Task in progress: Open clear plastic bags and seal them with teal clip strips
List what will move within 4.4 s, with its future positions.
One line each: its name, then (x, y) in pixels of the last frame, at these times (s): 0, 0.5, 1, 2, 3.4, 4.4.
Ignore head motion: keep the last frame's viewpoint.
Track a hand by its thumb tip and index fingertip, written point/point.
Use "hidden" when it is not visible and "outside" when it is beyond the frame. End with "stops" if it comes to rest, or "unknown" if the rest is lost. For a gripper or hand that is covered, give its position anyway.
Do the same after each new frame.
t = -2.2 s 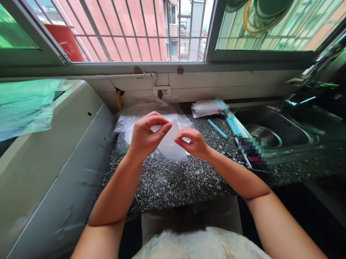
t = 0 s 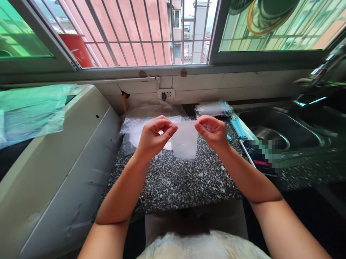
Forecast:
clear plastic bag: (184, 140) (186, 144) (187, 146) (193, 145) (197, 139) (199, 135)
left hand: (179, 127)/(175, 132) (183, 129)/(179, 136) (185, 131)/(181, 137) (191, 138)/(190, 143) stops
right hand: (194, 125)/(196, 127) (191, 130)/(191, 126) (191, 128)/(193, 131) (196, 128)/(198, 127) (203, 115)/(205, 119) (208, 109)/(211, 112)

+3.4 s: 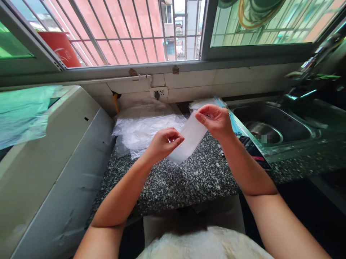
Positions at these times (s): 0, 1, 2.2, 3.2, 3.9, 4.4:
clear plastic bag: (189, 138) (191, 134) (194, 129) (195, 127) stops
left hand: (184, 138)/(182, 143) (182, 138)/(180, 143) (183, 143)/(179, 145) (179, 142)/(176, 145) (175, 142)/(173, 144) (172, 142)/(170, 144)
right hand: (193, 113)/(196, 117) (199, 106)/(202, 110) (206, 99)/(208, 104) (210, 97)/(212, 101) stops

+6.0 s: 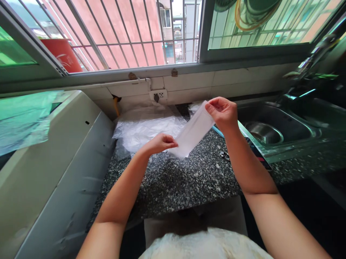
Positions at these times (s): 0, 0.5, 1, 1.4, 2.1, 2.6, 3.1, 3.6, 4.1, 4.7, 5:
clear plastic bag: (192, 132) (190, 136) (189, 137) (188, 144) (181, 146) (181, 148) (178, 152) stops
left hand: (178, 146)/(176, 148) (182, 144)/(181, 148) (182, 144)/(180, 150) (182, 151)/(180, 156) (182, 144)/(180, 147) (183, 145)/(177, 149) (181, 137)/(178, 141) (183, 140)/(174, 143) (183, 141)/(179, 145) stops
right hand: (203, 104)/(206, 107) (197, 108)/(201, 112) (198, 109)/(200, 113) (196, 111)/(199, 114) (186, 121)/(188, 124) (185, 123)/(186, 127) (181, 126)/(183, 130) (180, 128)/(182, 132) (181, 128)/(183, 130) (205, 120)/(209, 119) (213, 125)/(214, 124)

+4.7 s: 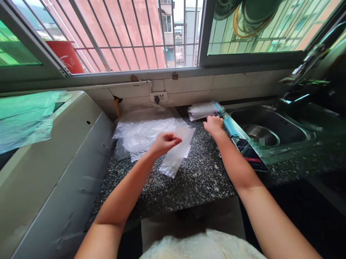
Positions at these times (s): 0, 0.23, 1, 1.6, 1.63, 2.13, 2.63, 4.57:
clear plastic bag: (177, 152) (176, 153) (170, 175) (173, 175) (172, 175) (173, 179) (173, 180) (169, 180)
teal clip strip: (214, 130) (213, 130) (204, 133) (195, 136) (194, 136) (182, 149) (179, 151) (178, 154)
left hand: (181, 141)/(178, 144) (182, 141)/(178, 144) (177, 151)/(171, 153) (178, 151)/(174, 154) (178, 150)/(174, 154) (179, 151)/(178, 152) (176, 152)/(177, 153) (167, 143)/(174, 154)
right hand: (204, 122)/(207, 121) (211, 127)/(212, 126) unknown

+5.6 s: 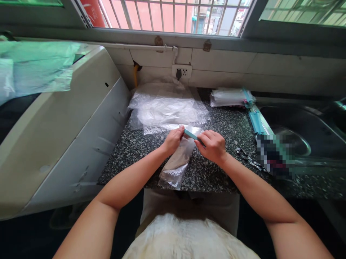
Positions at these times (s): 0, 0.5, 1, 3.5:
clear plastic bag: (178, 161) (178, 160) (178, 160) (173, 147)
teal clip strip: (195, 137) (195, 137) (195, 137) (209, 131)
left hand: (187, 123)/(185, 136) (185, 124)/(182, 136) (184, 124)/(184, 133) (169, 113)/(169, 120)
right hand: (195, 139)/(198, 141) (194, 139)/(197, 140) (194, 139)/(196, 138) (216, 132)/(217, 130)

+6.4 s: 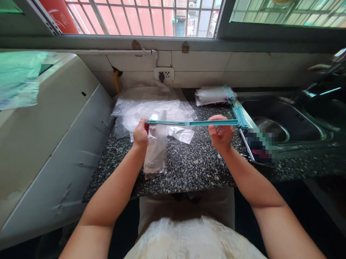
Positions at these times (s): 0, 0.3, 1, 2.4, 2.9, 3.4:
clear plastic bag: (156, 146) (156, 147) (158, 148) (161, 147) (162, 147) (168, 145)
teal clip strip: (190, 124) (190, 126) (192, 131) (192, 130) (194, 128) (202, 121)
left hand: (143, 113)/(148, 121) (145, 117)/(148, 122) (148, 119)/(151, 123) (151, 115)/(154, 122) (168, 124)/(163, 128) (170, 130)/(167, 134)
right hand: (210, 124)/(209, 124) (206, 126)/(205, 125) (190, 133)/(191, 131) (191, 132)/(191, 132) (193, 130)/(194, 129) (200, 123)/(201, 122)

